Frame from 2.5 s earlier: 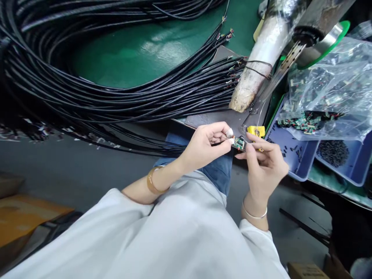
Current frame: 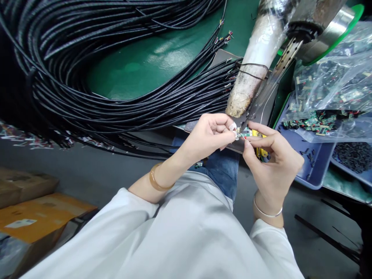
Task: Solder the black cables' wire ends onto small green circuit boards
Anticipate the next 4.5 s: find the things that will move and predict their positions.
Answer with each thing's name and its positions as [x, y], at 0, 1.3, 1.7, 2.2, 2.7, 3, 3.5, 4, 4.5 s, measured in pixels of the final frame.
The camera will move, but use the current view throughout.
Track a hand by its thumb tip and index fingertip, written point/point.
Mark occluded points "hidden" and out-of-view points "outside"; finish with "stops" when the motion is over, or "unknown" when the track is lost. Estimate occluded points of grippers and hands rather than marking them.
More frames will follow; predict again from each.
small green circuit board: [245, 133] [245, 133] [243, 134] [246, 133] [244, 145] [239, 150] [239, 152] [237, 151] [240, 144]
black cable with stripped wire ends: [221, 131] [223, 132] [220, 132] [223, 132] [222, 142] [214, 143] [215, 150] [216, 148] [216, 145]
thin piece of solder wire: [262, 115] [259, 118] [262, 116] [257, 117] [257, 123] [251, 126] [253, 125] [256, 123] [258, 122]
left hand: [234, 138]/[233, 137] [235, 139]/[234, 139] [233, 140]/[232, 140] [235, 139]/[235, 139] [235, 149]/[232, 149] [235, 146]/[229, 144] [234, 155]/[231, 152] [233, 152]/[230, 150] [235, 145]/[231, 145]
right hand: [247, 144]/[247, 149] [248, 143]/[246, 144] [246, 147]/[246, 150] [248, 142]/[247, 146] [250, 143]/[253, 145] [245, 152]/[248, 156] [245, 154]/[240, 144] [244, 155]/[237, 145] [248, 148]/[252, 150]

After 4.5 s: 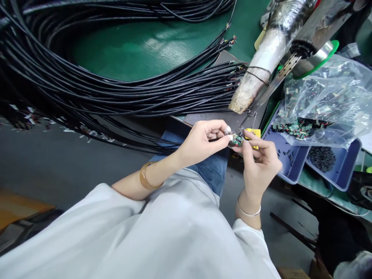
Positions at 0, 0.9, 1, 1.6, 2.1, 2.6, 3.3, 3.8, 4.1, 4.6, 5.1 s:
small green circuit board: [237, 139] [245, 131] [245, 131] [243, 133] [242, 134] [239, 138] [237, 138] [239, 137] [242, 133] stops
black cable with stripped wire ends: [215, 139] [219, 133] [218, 133] [217, 134] [217, 134] [213, 137] [212, 140] [216, 135] [220, 130] stops
left hand: [233, 140]/[229, 140] [236, 132]/[234, 129] [235, 131]/[235, 129] [235, 134]/[233, 132] [235, 133]/[232, 132] [234, 139]/[232, 139] [230, 142]/[227, 142] [234, 137]/[231, 137] [236, 132]/[233, 132] [238, 130]/[234, 130] [235, 132]/[232, 131]
right hand: [244, 143]/[248, 145] [243, 136]/[244, 139] [243, 136]/[244, 140] [244, 142]/[244, 143] [244, 141]/[243, 145] [240, 144]/[242, 147] [235, 149]/[232, 142] [241, 143]/[244, 145] [242, 142]/[244, 143] [243, 142]/[247, 143] [242, 141]/[244, 143]

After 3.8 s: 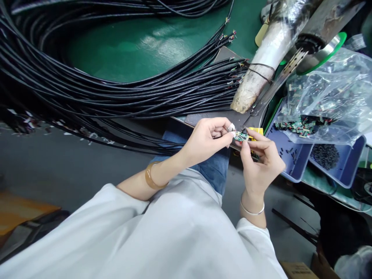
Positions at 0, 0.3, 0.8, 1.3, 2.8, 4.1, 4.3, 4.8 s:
small green circuit board: [241, 136] [244, 132] [248, 132] [245, 132] [241, 146] [243, 135] [245, 133] [246, 132]
black cable with stripped wire ends: [218, 136] [222, 131] [223, 129] [222, 130] [217, 142] [220, 137] stops
left hand: [236, 137]/[234, 137] [239, 132]/[235, 132] [240, 129]/[236, 130] [237, 132]/[234, 131] [230, 149]/[228, 147] [229, 136]/[241, 131] [232, 134]/[243, 129] [232, 132]/[244, 128]
right hand: [243, 143]/[247, 145] [245, 141]/[247, 143] [246, 142]/[250, 143] [245, 141]/[246, 143] [237, 153]/[231, 145] [244, 143]/[247, 145] [245, 141]/[247, 142] [245, 142]/[247, 142]

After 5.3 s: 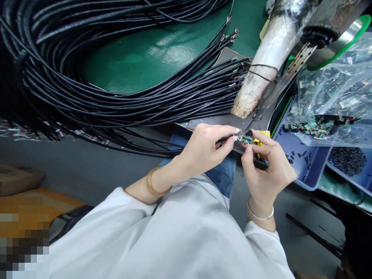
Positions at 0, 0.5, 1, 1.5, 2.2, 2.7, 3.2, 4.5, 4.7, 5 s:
small green circuit board: [246, 139] [246, 140] [242, 143] [238, 153] [245, 142] [246, 138] [245, 140] [241, 171] [237, 187] [234, 230]
black cable with stripped wire ends: [223, 140] [223, 142] [218, 141] [218, 148] [223, 140] [223, 137] [222, 138] [221, 159] [212, 174] [219, 221]
thin piece of solder wire: hidden hidden hidden hidden [264, 124] hidden hidden hidden [305, 134] [293, 140]
left hand: [233, 138]/[242, 134] [233, 138]/[245, 137] [238, 142]/[234, 146] [233, 149]/[233, 154] [236, 140]/[240, 143] [238, 137]/[242, 138] [238, 138]/[239, 142] [231, 170]/[230, 170] [213, 185]/[217, 187] [212, 219]/[210, 232]
right hand: [247, 148]/[248, 149] [247, 149]/[248, 152] [243, 150]/[246, 151] [241, 153]/[236, 147] [252, 147]/[255, 150] [250, 142]/[251, 145] [247, 146]/[249, 148] unknown

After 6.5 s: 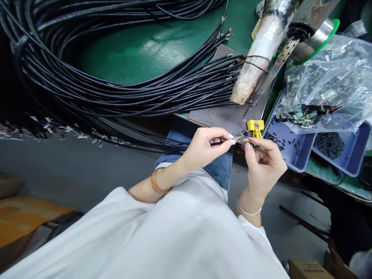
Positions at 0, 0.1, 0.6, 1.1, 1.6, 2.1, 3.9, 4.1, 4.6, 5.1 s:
small green circuit board: [242, 134] [243, 134] [248, 145] [245, 143] [243, 133] [247, 121] [226, 160] [192, 158] stops
black cable with stripped wire ends: [218, 143] [217, 143] [218, 146] [219, 140] [219, 132] [226, 118] [211, 154] [156, 150] stops
small green circuit board: hidden hidden hidden hidden hidden hidden hidden hidden [289, 123] [307, 143]
black cable with stripped wire ends: hidden hidden hidden hidden hidden hidden hidden hidden [202, 107] [204, 133]
thin piece of solder wire: [264, 114] [264, 113] [253, 126] [253, 127] hidden hidden hidden hidden hidden hidden
left hand: [235, 143]/[234, 146] [235, 143]/[234, 146] [237, 152]/[234, 153] [237, 149]/[236, 147] [233, 136]/[232, 139] [237, 124]/[236, 126] [217, 158]/[214, 162] [216, 127]/[217, 129] [199, 108]/[201, 115] [222, 156]/[227, 145]
right hand: [247, 144]/[247, 141] [246, 144]/[247, 141] [255, 138]/[250, 136] [250, 139]/[247, 136] [283, 141]/[294, 131] [248, 131]/[250, 130] [286, 152]/[298, 145] [288, 131]/[298, 131] [283, 126]/[291, 127] [312, 143]/[321, 148]

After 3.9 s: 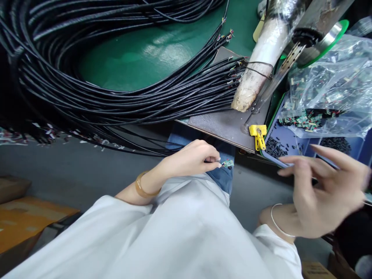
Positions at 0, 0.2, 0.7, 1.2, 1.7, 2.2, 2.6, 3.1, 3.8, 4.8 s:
small green circuit board: [228, 164] [193, 163] [193, 163] [193, 163] hidden hidden hidden hidden hidden hidden
black cable with stripped wire ends: [212, 161] [155, 161] [155, 161] [155, 161] hidden hidden hidden hidden hidden hidden
small green circuit board: hidden hidden [292, 126] [313, 151] [241, 149] [240, 147] [269, 145] [249, 138] [238, 134] [243, 142]
black cable with stripped wire ends: hidden hidden [202, 113] [204, 144] [224, 144] [223, 146] [243, 160] [217, 138] [220, 146] [222, 144]
thin piece of solder wire: hidden hidden hidden hidden [259, 127] [269, 133] [278, 137] [259, 130] [250, 127] [259, 123]
left hand: [218, 165]/[215, 168] [217, 134]/[218, 135] [199, 114]/[201, 120] [223, 169]/[229, 156] [237, 151]/[231, 148] [233, 148]/[233, 149] [247, 161]/[246, 162] [229, 137]/[224, 138] [238, 147]/[236, 148] [240, 146]/[235, 146]
right hand: [290, 160]/[303, 153] [291, 136]/[302, 136] [286, 129]/[295, 131] [318, 151]/[327, 156] [243, 150]/[249, 155] [240, 149]/[239, 152] [273, 147]/[281, 154] [251, 145]/[251, 146] [242, 146]/[240, 143] [249, 149]/[249, 150]

